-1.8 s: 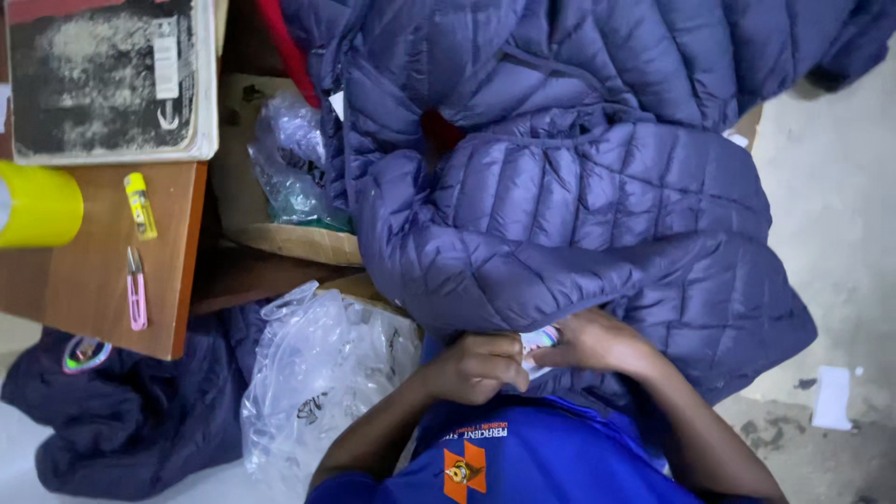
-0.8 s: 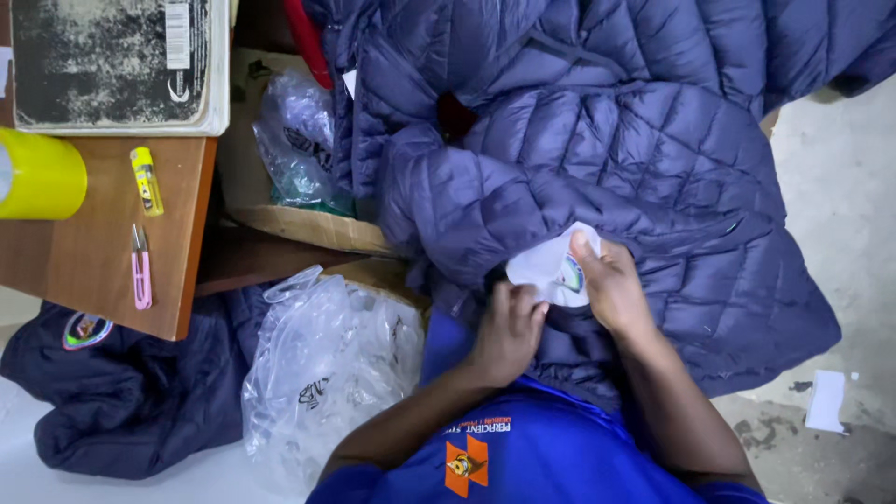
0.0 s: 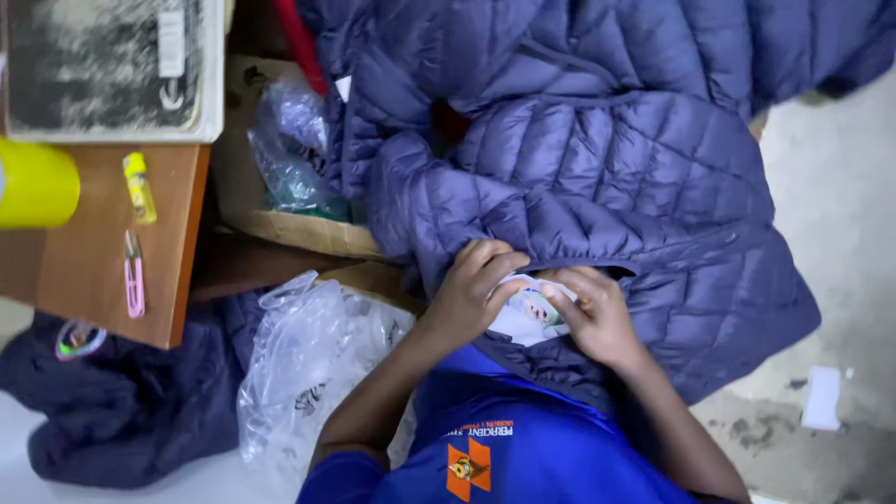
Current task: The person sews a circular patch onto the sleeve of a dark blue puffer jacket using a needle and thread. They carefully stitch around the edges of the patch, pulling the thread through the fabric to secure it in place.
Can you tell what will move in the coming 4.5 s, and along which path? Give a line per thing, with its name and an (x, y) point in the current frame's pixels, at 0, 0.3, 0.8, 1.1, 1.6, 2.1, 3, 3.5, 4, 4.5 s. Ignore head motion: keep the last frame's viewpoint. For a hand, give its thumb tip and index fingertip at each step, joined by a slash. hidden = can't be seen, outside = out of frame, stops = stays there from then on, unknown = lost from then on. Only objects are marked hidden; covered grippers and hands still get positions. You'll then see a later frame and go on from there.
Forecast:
navy puffer jacket with round patch: (595, 235) (594, 231) (594, 232) (590, 235) (585, 230) (595, 228) (593, 230) (581, 236) (577, 240) (571, 234)
white embroidery backing paper: (529, 311) (535, 319) (557, 302) (549, 316) (553, 346) (555, 339) (536, 350) (559, 353) (542, 374) (562, 365)
left hand: (528, 285)/(531, 263) (542, 301)/(526, 287) (503, 299)/(503, 300) (388, 439)/(400, 452) (560, 332)/(571, 298) (563, 313)/(559, 314) (532, 297)/(541, 292) (522, 323)/(523, 312) (525, 342)/(506, 348) (535, 332)/(521, 326)
right hand: (538, 289)/(535, 279) (542, 290)/(535, 288) (608, 255)/(598, 256) (594, 274)/(608, 301) (573, 316)/(570, 311) (601, 287)/(593, 294) (543, 315)/(545, 308) (552, 314)/(557, 327) (522, 340)/(528, 341) (539, 341)/(541, 346)

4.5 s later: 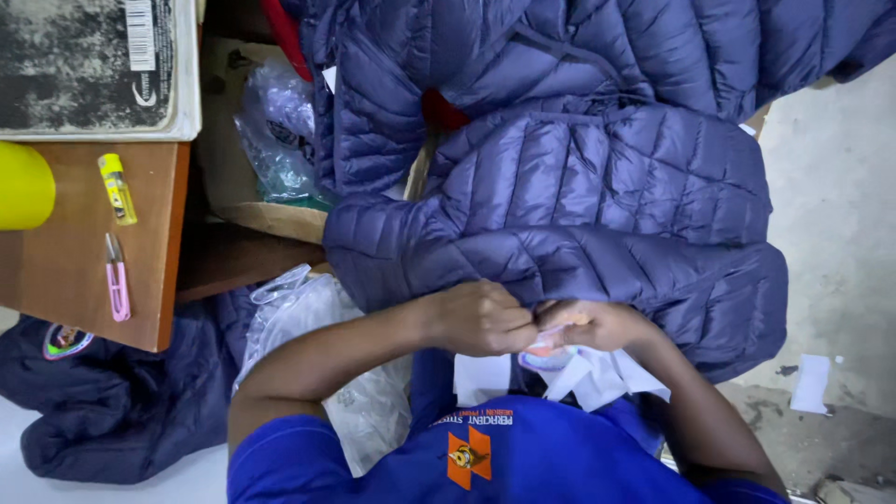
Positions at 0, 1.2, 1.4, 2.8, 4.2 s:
navy puffer jacket with round patch: (574, 238) (583, 232) (587, 230) (586, 231) (595, 234)
white embroidery backing paper: (560, 371) (544, 346) (566, 341) (548, 365) (526, 349)
left hand: (535, 340)/(520, 333) (517, 338)/(531, 323) (535, 331)/(545, 327) (534, 335)/(549, 329) (522, 350)/(524, 324)
right hand: (538, 344)/(539, 349) (553, 294)/(556, 288) (549, 284)/(552, 281) (564, 331)/(550, 323) (545, 325)/(537, 320)

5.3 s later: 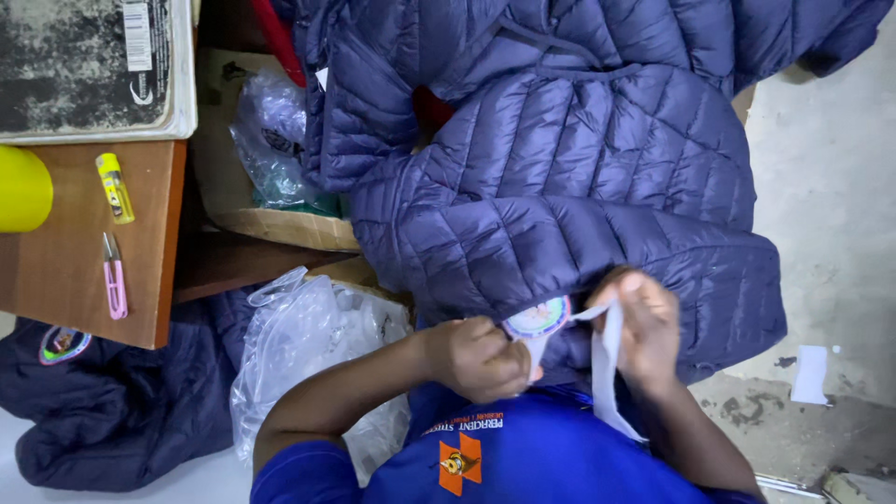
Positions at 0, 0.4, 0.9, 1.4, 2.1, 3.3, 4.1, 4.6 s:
navy puffer jacket with round patch: (539, 35) (539, 35) (539, 35) (539, 35) (539, 35) (539, 35) outside (522, 64)
white embroidery backing paper: (567, 343) (521, 363) (599, 375) (653, 313) (710, 129) (752, 121) (755, 69) hidden
left hand: (527, 369)/(530, 355) (521, 346)/(531, 335) (387, 296)/(401, 301) (685, 262)/(697, 207) (654, 232)/(659, 199) (680, 207)/(690, 179) (474, 124)/(495, 93) (563, 329)/(574, 275)
right hand: (619, 288)/(603, 311) (550, 336)/(526, 327) (601, 302)/(564, 309) (645, 256)/(634, 239) (729, 114)/(724, 126) (777, 129)/(771, 121) (671, 127)/(643, 109) (640, 168)/(668, 126)

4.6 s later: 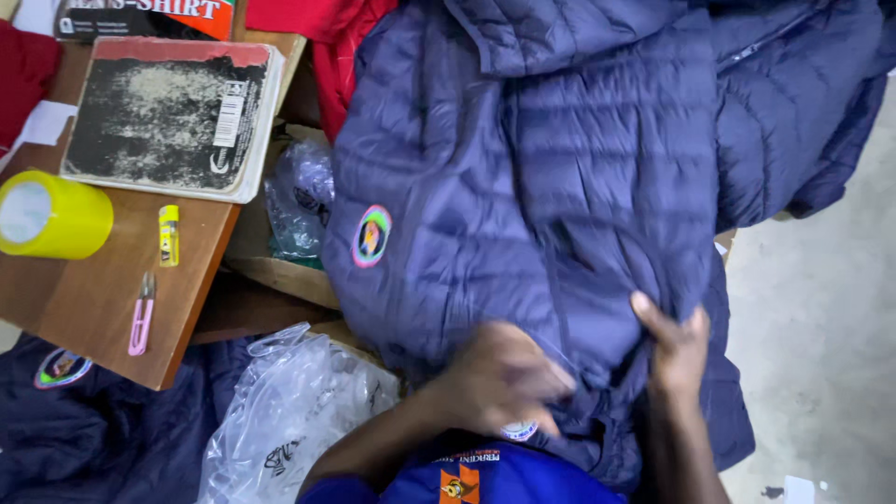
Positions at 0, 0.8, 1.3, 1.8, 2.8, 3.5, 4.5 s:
navy puffer jacket with round patch: (539, 196) (575, 246) (643, 272) (647, 307) (608, 330) (567, 341) (599, 327)
pink thread snips: (141, 315) (141, 315) (141, 315) (141, 315) (141, 315) hidden (480, 340)
left hand: (556, 440)/(569, 389) (585, 396)/(598, 378) (525, 391)/(528, 303) (519, 385)/(507, 284) (503, 430)/(501, 430) (191, 293)/(147, 289) (492, 348)/(495, 307)
right hand: (632, 298)/(657, 264) (589, 350)/(596, 360) (689, 396)/(694, 456) (652, 309)/(675, 311) (511, 374)/(514, 321) (532, 346)/(521, 343) (523, 349)/(520, 345)

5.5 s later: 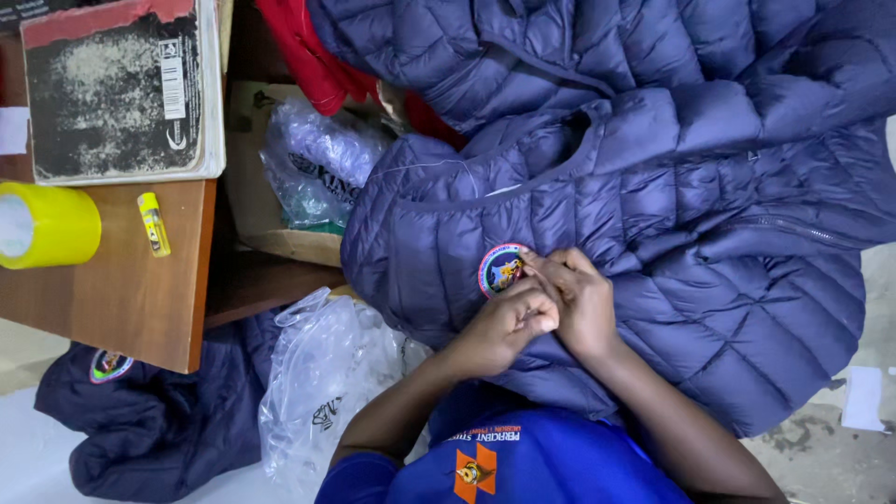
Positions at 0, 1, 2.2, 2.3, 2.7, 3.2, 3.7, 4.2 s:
navy puffer jacket with round patch: (616, 252) (613, 242) (626, 258) (624, 257) (640, 263) (638, 268) (633, 269) (631, 268)
pink thread snips: hidden (526, 267) hidden hidden (577, 315) (591, 310) (587, 308) (583, 311)
left hand: (559, 320)/(554, 322) (526, 272)/(529, 241) (555, 286)/(545, 280) (554, 238)/(544, 241) (561, 314)/(565, 271) (578, 331)/(577, 303) stops
right hand: (531, 273)/(523, 258) (569, 252)/(559, 276) (587, 347)/(583, 325) (576, 277)/(550, 288) (597, 265)/(576, 261) (601, 260)/(575, 268) stops

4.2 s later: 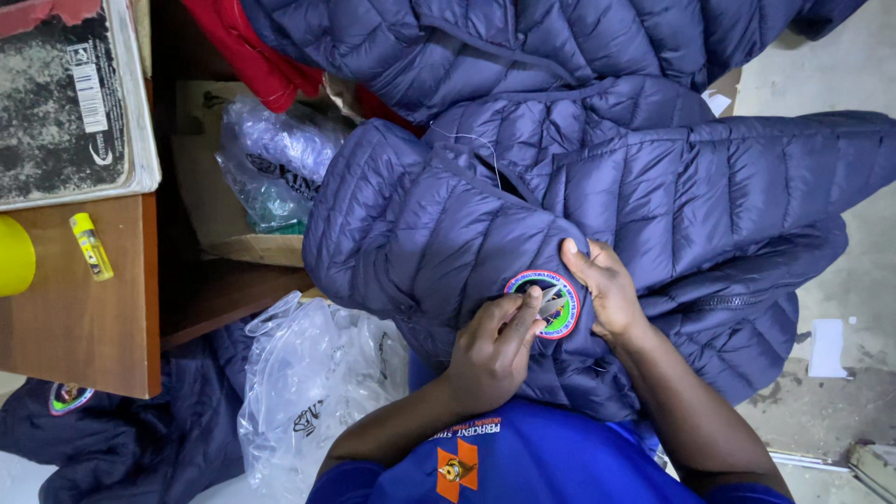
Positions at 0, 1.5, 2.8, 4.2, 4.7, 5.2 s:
pink thread snips: (542, 304) (538, 297) (540, 306) (520, 285) (527, 307) (526, 303)
left hand: (542, 319)/(540, 289) (536, 307)/(535, 288) (537, 322)/(536, 295) (517, 295)/(518, 267) (526, 320)/(528, 300) (522, 317)/(524, 295)
right hand: (562, 243)/(543, 258) (552, 243)/(537, 258) (553, 244)/(537, 251) (538, 287)/(537, 240) (548, 263)/(542, 236) (545, 270)/(538, 248)

